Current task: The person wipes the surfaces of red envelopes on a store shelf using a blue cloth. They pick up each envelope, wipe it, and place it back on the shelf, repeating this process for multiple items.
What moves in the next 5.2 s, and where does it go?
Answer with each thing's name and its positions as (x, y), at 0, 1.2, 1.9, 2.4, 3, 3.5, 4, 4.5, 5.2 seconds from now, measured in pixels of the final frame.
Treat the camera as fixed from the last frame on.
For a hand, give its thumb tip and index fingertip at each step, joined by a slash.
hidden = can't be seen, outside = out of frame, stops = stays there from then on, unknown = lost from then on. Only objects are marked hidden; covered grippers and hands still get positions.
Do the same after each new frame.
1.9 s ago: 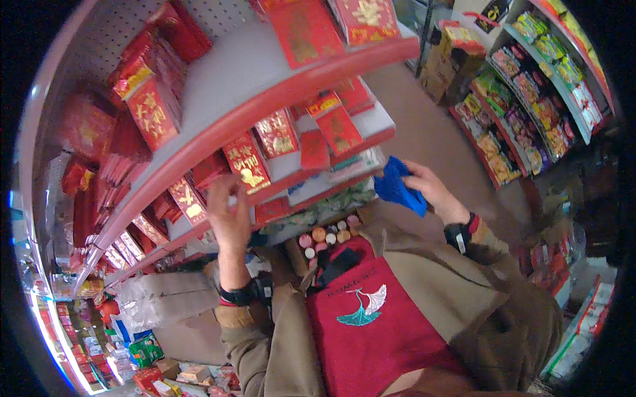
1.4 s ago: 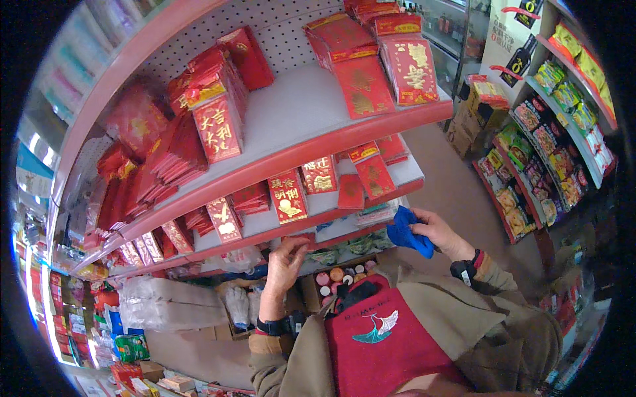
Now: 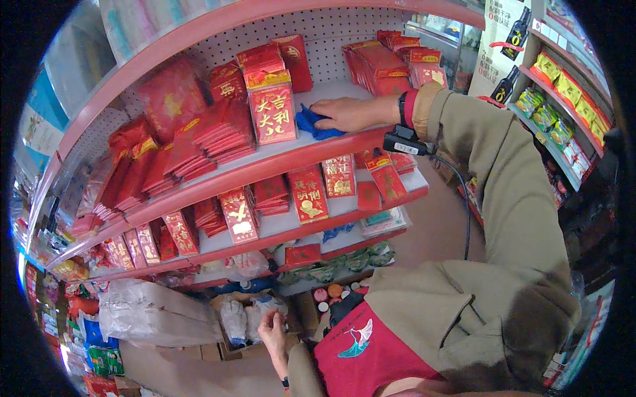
blue cloth: (314, 123) (338, 93) (358, 105) (353, 103) (446, 181) (465, 202) (470, 209) (462, 205) (461, 214)
red envelope pack with gold character and yellow header: (392, 81) (392, 81) (392, 81) (392, 81) (392, 81) (392, 81) (392, 81) (388, 99) (357, 82)
left hand: (277, 313)/(278, 309) (277, 326)/(279, 323) (276, 318)/(276, 314) (282, 308)/(282, 304) (305, 269)/(305, 265) (354, 168)/(355, 167) (369, 97)/(363, 99) (366, 93)/(359, 99) (322, 78)/(318, 75)
right hand: (318, 127)/(311, 113) (330, 87)/(325, 86) (356, 101)/(355, 100) (354, 100)/(345, 93) (448, 180)/(443, 173) (468, 198)/(465, 190) (473, 202)/(471, 197) (464, 197)/(462, 191) (463, 207)/(462, 200)

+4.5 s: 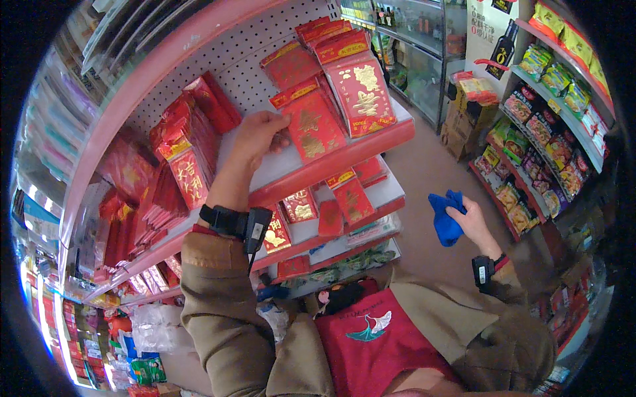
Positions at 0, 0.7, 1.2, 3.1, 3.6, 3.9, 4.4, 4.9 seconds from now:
blue cloth: (446, 217) (446, 228) (425, 226) (327, 252) (364, 234) (367, 247) (377, 253) (363, 244)
red envelope pack with gold character and yellow header: (310, 121) (250, 125) (286, 225) (331, 226) (298, 241) (328, 256) (256, 205) (288, 242)
left hand: (288, 117)/(286, 124) (220, 130)/(220, 124) (253, 220)/(247, 202) (308, 224)/(316, 234) (272, 232)/(282, 239) (301, 237)/(312, 240) (228, 192)/(239, 182) (261, 225)/(271, 216)
right hand: (448, 209)/(448, 199) (448, 220)/(448, 209) (428, 220)/(427, 205) (346, 258)/(342, 247) (361, 234)/(360, 221) (349, 238)/(334, 226) (374, 249)/(360, 237) (343, 242)/(336, 224)

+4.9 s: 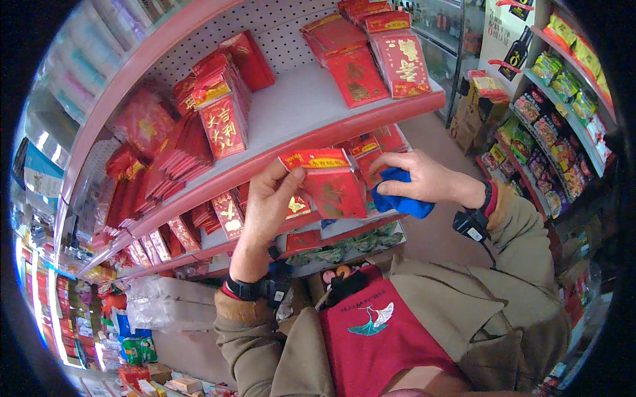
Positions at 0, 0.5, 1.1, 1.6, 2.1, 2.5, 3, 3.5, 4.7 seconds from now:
blue cloth: (399, 197) (370, 172) (306, 63) (298, 65) (298, 64) (299, 63) (298, 61) (295, 67) (466, 218)
red envelope pack with gold character and yellow header: (331, 186) (293, 179) (265, 75) (262, 70) (261, 70) (263, 68) (258, 69) stops
left hand: (301, 170)/(309, 164) (248, 197)/(252, 183) (233, 291)/(236, 286) (235, 302)/(238, 297) (238, 299)/(240, 294) (239, 302)/(241, 297) (240, 297)/(243, 292) (243, 280)/(246, 275) (399, 84)/(372, 80)
right hand: (381, 193)/(373, 177) (331, 152)/(325, 146) (281, 56)/(287, 49) (277, 52)/(286, 47) (274, 61)/(285, 49) (278, 52)/(283, 45) (288, 50)/(290, 47) (255, 58)/(265, 41) (464, 196)/(462, 194)

